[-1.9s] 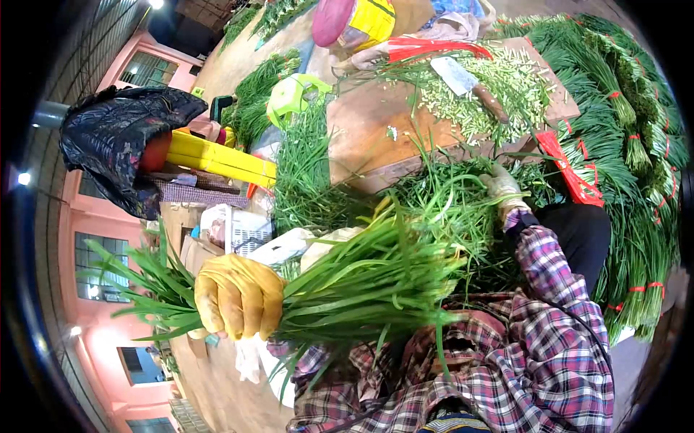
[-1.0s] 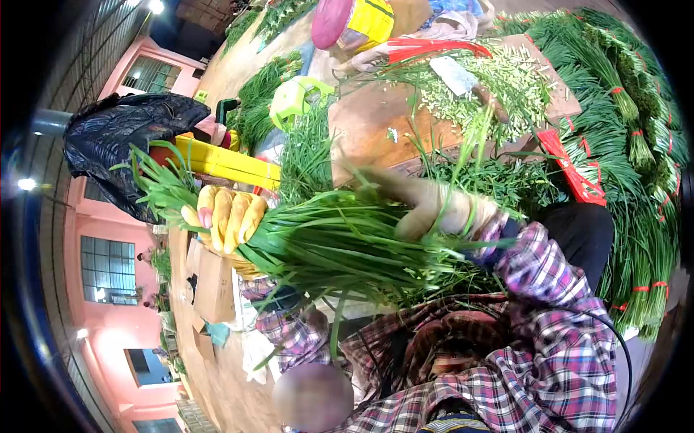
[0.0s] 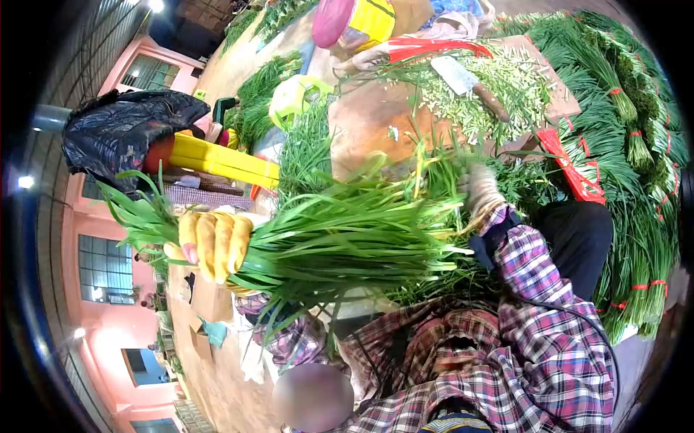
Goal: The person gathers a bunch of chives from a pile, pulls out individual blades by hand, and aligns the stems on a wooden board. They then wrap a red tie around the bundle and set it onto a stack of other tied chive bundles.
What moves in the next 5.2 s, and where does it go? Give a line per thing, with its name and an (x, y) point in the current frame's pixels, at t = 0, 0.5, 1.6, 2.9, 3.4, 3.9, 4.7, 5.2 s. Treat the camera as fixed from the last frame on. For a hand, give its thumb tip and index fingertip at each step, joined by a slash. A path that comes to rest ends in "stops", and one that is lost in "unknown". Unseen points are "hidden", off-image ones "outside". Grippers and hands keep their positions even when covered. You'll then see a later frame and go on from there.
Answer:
bunch of green chives: (304, 244) (295, 228) (278, 180) (287, 175) (296, 179) (266, 167) (254, 143) (257, 135)
left hand: (162, 248)/(187, 255) (166, 178)/(183, 189) (158, 153)/(174, 145) (156, 151)/(174, 144) (173, 135)/(192, 141) (156, 158)/(176, 143) (142, 131)/(158, 130) (148, 118)/(168, 110)
right hand: (465, 149)/(460, 158) (399, 214)/(380, 207) (448, 175)/(441, 176) (437, 190)/(434, 183) (417, 182)/(409, 166) (461, 216)/(459, 198) (410, 223)/(408, 167) (425, 225)/(429, 207)

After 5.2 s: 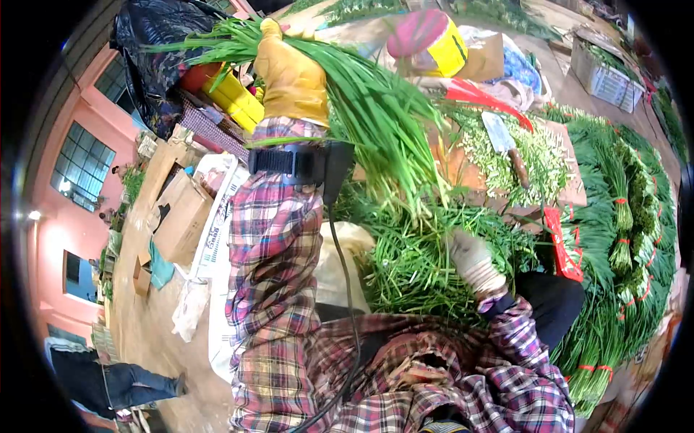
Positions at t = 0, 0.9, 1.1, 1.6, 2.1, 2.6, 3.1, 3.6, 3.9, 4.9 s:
bunch of green chives: (352, 97) (359, 108) (369, 98) (352, 115) (368, 121) (357, 111) (349, 115) (345, 126) (364, 129) (350, 138)
left hand: (262, 20)/(286, 26) (277, 32)/(300, 34) (278, 28)/(303, 28) (267, 45)/(285, 52) (285, 44)/(300, 52) (277, 33)/(293, 38) (258, 36)/(274, 42) (257, 40)/(271, 49) (288, 35)/(302, 48) (255, 35)/(268, 51)
right hand: (442, 242)/(449, 229) (393, 235)/(420, 209) (378, 207)/(386, 205) (446, 205)/(449, 184) (474, 155)/(467, 148) (444, 188)/(447, 171) (442, 228)/(454, 205) (449, 216)/(447, 215) (420, 193)/(422, 176) (469, 219)/(470, 222)

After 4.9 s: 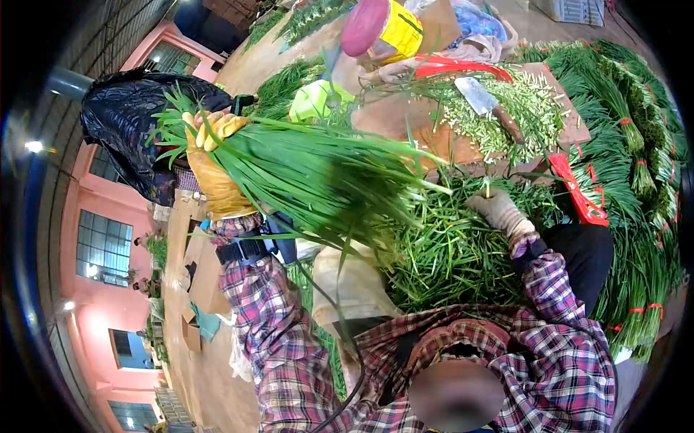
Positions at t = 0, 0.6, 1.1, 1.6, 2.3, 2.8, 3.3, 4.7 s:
bunch of green chives: (304, 168) (284, 174) (304, 174) (311, 172) (300, 169) (314, 161) (327, 170) (337, 153)
left hand: (183, 114)/(197, 124) (178, 127)/(194, 128) (197, 114)/(213, 125) (203, 120)/(218, 125) (199, 123)/(211, 129) (214, 123)/(235, 126) (226, 120)/(244, 127) (247, 107)/(265, 109)
right hand: (465, 198)/(467, 201) (454, 243)/(448, 236) (396, 177)/(391, 167) (442, 192)/(438, 173) (462, 202)/(463, 195) (390, 181)/(397, 157) (430, 179)/(429, 171) (438, 193)/(438, 184)

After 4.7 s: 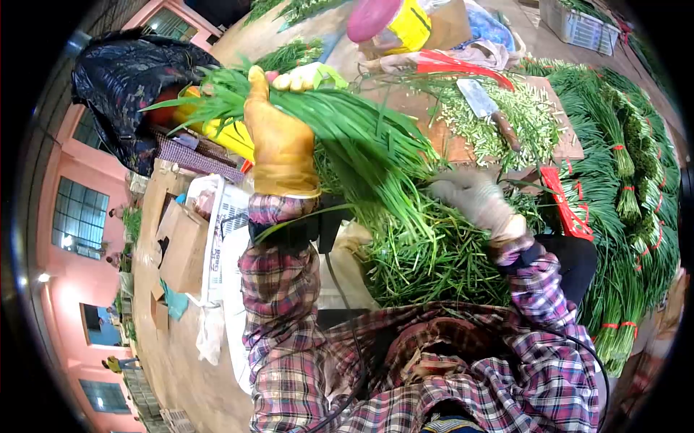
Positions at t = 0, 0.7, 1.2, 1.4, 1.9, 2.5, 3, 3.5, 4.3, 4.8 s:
bunch of green chives: (342, 132) (334, 133) (352, 107) (359, 114) (310, 120) (315, 124) (316, 120) (320, 132) (322, 125) (310, 119)
left hand: (252, 69)/(271, 74) (258, 64)/(280, 72) (323, 37)/(340, 29) (323, 31)/(349, 32) (239, 35)/(253, 37) (252, 39)/(265, 43) (258, 40)/(269, 42) (259, 50)/(270, 58) (255, 54)/(268, 60) (239, 59)/(249, 63)
right hand: (438, 188)/(436, 179) (474, 188)/(482, 172) (343, 131)/(337, 98) (348, 134)/(345, 99) (454, 238)/(460, 233) (403, 184)/(393, 152) (390, 200)/(392, 174) (441, 191)/(440, 193) (424, 167)/(418, 166) (384, 192)/(400, 161)

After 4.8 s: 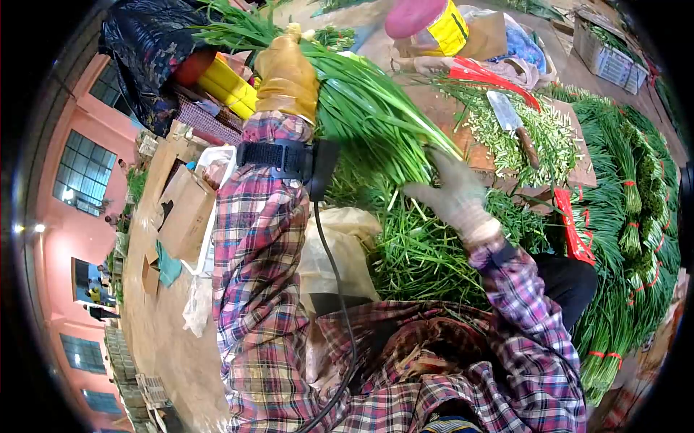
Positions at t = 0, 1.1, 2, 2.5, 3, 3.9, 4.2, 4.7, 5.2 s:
bunch of green chives: (349, 100) (350, 106) (344, 103) (339, 98) (340, 100) (356, 107) (355, 109) (360, 104) (365, 106)
left hand: (289, 28)/(297, 34) (299, 38)/(298, 37) (272, 38)/(285, 41) (283, 64)/(281, 63) (267, 50)/(276, 46) (286, 54)/(291, 53) (282, 49)/(294, 48) (293, 45)/(306, 43) (303, 40)/(314, 42)
right hand: (415, 182)/(432, 155) (424, 228)/(423, 201) (394, 216)/(400, 213) (433, 241)/(442, 211) (439, 210)/(440, 206) (439, 135)/(443, 134) (433, 138)/(434, 142) (409, 170)/(417, 151) (410, 162)/(411, 159)

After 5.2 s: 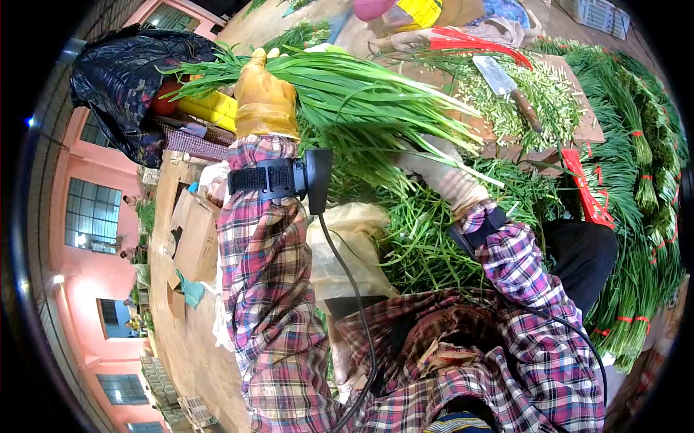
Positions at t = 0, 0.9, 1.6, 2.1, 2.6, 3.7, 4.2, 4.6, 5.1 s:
bunch of green chives: (338, 100) (326, 88) (338, 88) (339, 93) (341, 93) (330, 93) (315, 99) (326, 177) (328, 278)
left hand: (257, 47)/(269, 46) (239, 51)/(247, 36) (249, 44)/(258, 33) (249, 40)/(260, 32) (249, 39)/(260, 33) (263, 46)/(270, 49) (256, 74)/(253, 63) (230, 168)/(245, 149) (258, 284)/(267, 285)
right hand: (398, 149)/(399, 146) (405, 143)/(411, 129) (398, 132)/(403, 112) (408, 149)/(408, 137) (457, 178)/(458, 167) (400, 199)/(393, 183) (446, 217)/(445, 198) (433, 214)/(421, 196) (451, 220)/(445, 213)

